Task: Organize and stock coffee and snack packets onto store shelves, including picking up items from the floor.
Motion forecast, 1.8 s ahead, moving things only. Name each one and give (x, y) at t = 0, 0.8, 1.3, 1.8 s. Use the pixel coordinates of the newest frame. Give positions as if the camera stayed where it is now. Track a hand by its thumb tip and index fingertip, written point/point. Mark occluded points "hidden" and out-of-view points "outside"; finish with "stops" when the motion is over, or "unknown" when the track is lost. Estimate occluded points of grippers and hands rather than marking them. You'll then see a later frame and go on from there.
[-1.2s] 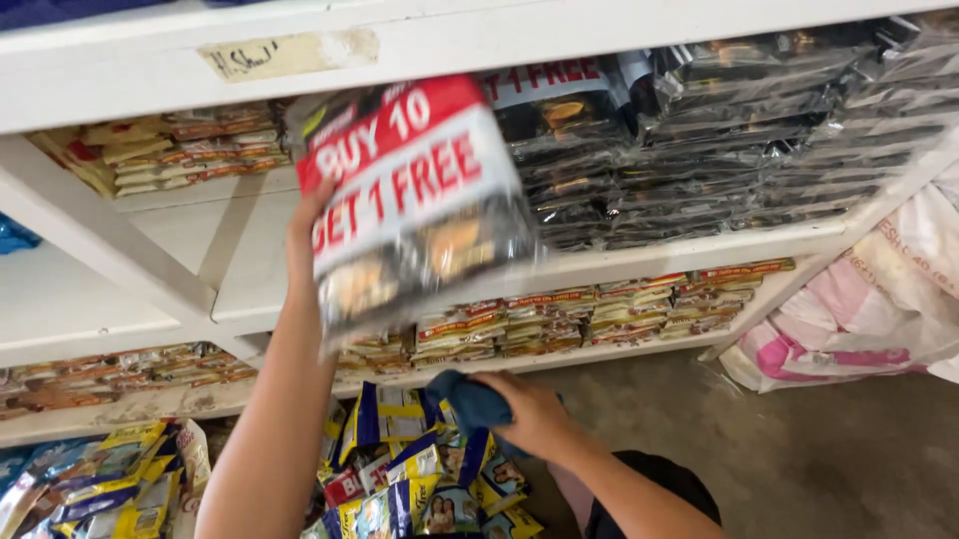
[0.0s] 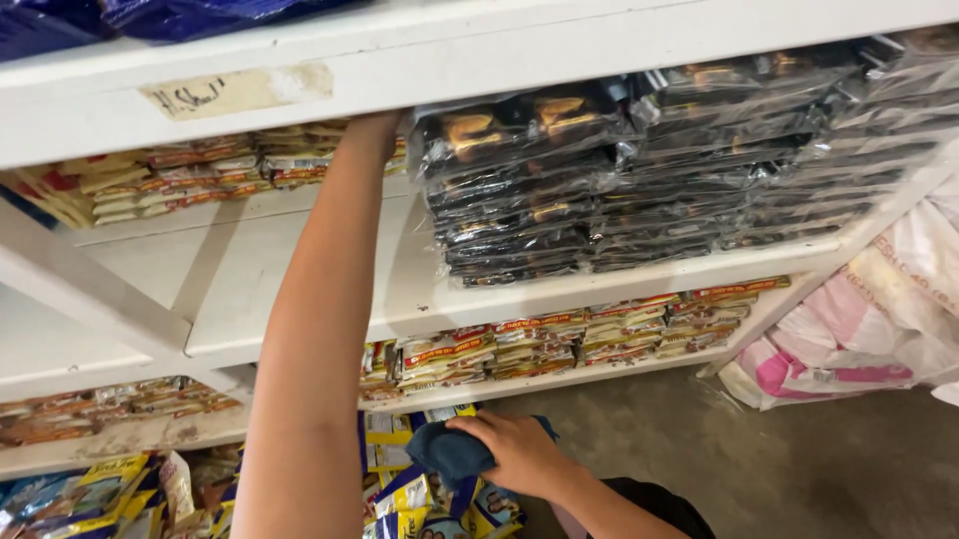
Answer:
black coffee sachet pack with red promo label: (517, 127) (540, 108) (540, 93) (536, 106)
dark blue cloth: (453, 451) (449, 430) stops
left hand: (403, 60)/(399, 60) (414, 67)/(421, 76) (433, 70)/(447, 66) (389, 92)/(418, 100)
right hand: (478, 475)/(449, 424) (477, 455)/(448, 404) (472, 465)/(441, 416) (471, 459)/(444, 411)

